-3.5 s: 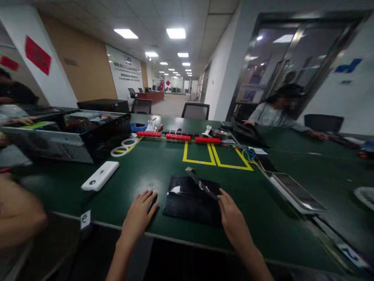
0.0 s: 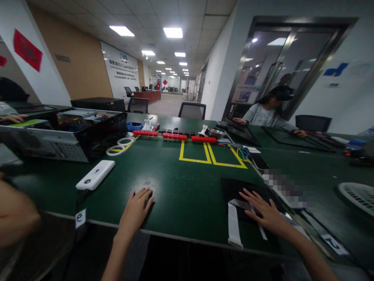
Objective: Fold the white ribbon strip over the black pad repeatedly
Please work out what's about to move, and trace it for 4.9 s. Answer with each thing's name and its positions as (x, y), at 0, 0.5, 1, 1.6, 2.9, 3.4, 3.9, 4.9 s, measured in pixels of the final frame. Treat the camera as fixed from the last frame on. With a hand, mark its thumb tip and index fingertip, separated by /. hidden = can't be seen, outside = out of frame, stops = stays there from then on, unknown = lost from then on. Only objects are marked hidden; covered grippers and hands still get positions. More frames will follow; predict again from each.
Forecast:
black plastic pad: (251, 203) (255, 203) (255, 203) (255, 203) (196, 196) (191, 199) stops
white flat ribbon cable: (251, 207) (255, 209) (280, 217) (299, 202) (221, 195) (219, 196) (198, 201) (190, 204)
right hand: (244, 210)/(240, 193) (261, 212)/(265, 205) (287, 222)/(289, 221) (305, 214)/(312, 212) (224, 203)/(219, 201) (226, 206)/(222, 206) (210, 211)/(207, 203) (203, 208)/(197, 200)

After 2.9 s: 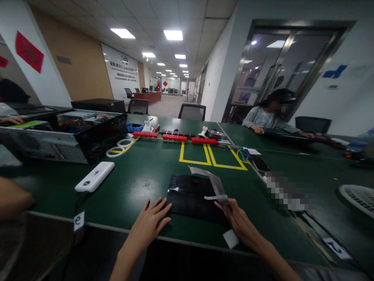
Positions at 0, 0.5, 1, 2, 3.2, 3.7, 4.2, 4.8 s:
black plastic pad: (196, 198) (191, 202) (191, 202) (191, 202) (200, 198) (244, 203) (252, 204) (252, 204)
white flat ribbon cable: (221, 197) (218, 198) (198, 204) (190, 207) (200, 204) (249, 208) (256, 209) (269, 210)
left hand: (166, 218)/(172, 203) (160, 216)/(165, 205) (175, 218)/(167, 194) (199, 237)/(196, 212) (162, 204)/(166, 196) stops
right hand: (224, 206)/(219, 204) (226, 209)/(222, 209) (209, 215)/(207, 206) (203, 211)/(197, 202) (192, 212)/(185, 196) (244, 216)/(236, 191) (257, 206)/(256, 197) (269, 214)/(278, 217)

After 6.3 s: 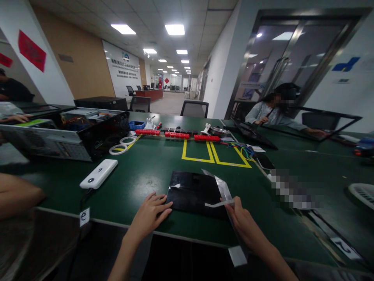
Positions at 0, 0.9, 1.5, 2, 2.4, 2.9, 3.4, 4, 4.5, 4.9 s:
black plastic pad: (196, 193) (195, 195) (195, 195) (195, 195) (195, 195) (197, 195) (209, 195) (254, 199) stops
white flat ribbon cable: (228, 202) (211, 216) (194, 202) (194, 202) (193, 200) (192, 201) (208, 202) (259, 205) stops
left hand: (169, 210)/(173, 204) (183, 220)/(180, 194) (174, 203)/(177, 198) (201, 227)/(199, 206) (203, 228)/(199, 205) (168, 198)/(170, 189) (160, 199)/(163, 193) stops
right hand: (226, 203)/(228, 209) (215, 226)/(213, 220) (203, 205)/(202, 202) (204, 202)/(202, 200) (205, 202)/(201, 199) (186, 196)/(181, 186) (193, 208)/(186, 194) (247, 210)/(238, 188) (260, 203)/(261, 201) (265, 212)/(273, 208)

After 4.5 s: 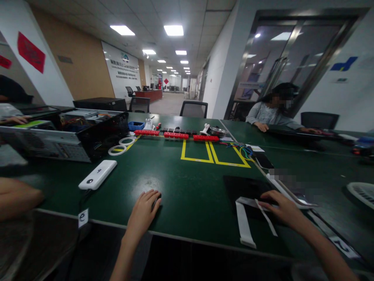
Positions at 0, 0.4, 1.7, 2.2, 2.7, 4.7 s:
black plastic pad: (254, 199) (254, 199) (255, 199) (239, 198) (204, 200) (192, 194)
white flat ribbon cable: (258, 204) (260, 205) (285, 196) (265, 196) (226, 194) (199, 230)
left hand: (160, 199)/(162, 193) (160, 200)/(162, 194) (160, 200)/(162, 194) (160, 200)/(162, 194) (160, 200)/(162, 194) (129, 243)/(138, 223)
right hand: (258, 202)/(259, 200) (264, 211)/(272, 208) (280, 203)/(294, 201) (262, 206)/(275, 197) (223, 204)/(236, 196) (211, 247)/(214, 243)

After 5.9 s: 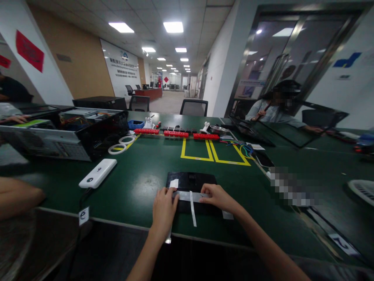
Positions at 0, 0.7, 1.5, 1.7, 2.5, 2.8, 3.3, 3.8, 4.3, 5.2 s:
black plastic pad: (192, 193) (192, 193) (192, 193) (192, 193) (191, 192) (200, 192) (254, 196) (257, 198) stops
white flat ribbon cable: (191, 197) (192, 197) (192, 198) (192, 199) (192, 198) (200, 198) (256, 202) (262, 200) (268, 198) (265, 199)
left hand: (176, 194)/(176, 190) (200, 224)/(198, 204) (195, 219)/(197, 205) (196, 220)/(198, 205) (145, 195)/(147, 189) stops
right hand: (200, 200)/(202, 197) (200, 200)/(203, 196) (203, 201)/(205, 197) (204, 200)/(205, 197) (202, 201)/(198, 194) (212, 200)/(206, 186) (268, 206)/(264, 202) unknown

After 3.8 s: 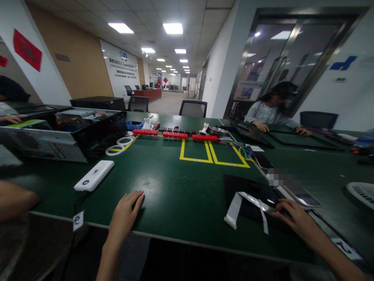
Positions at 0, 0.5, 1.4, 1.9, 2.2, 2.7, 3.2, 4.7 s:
black plastic pad: (256, 201) (256, 201) (256, 201) (256, 201) (244, 200) (225, 199) (196, 195) (195, 195)
white flat ribbon cable: (262, 204) (268, 202) (265, 203) (339, 219) (296, 210) (246, 200) (208, 196) (199, 202)

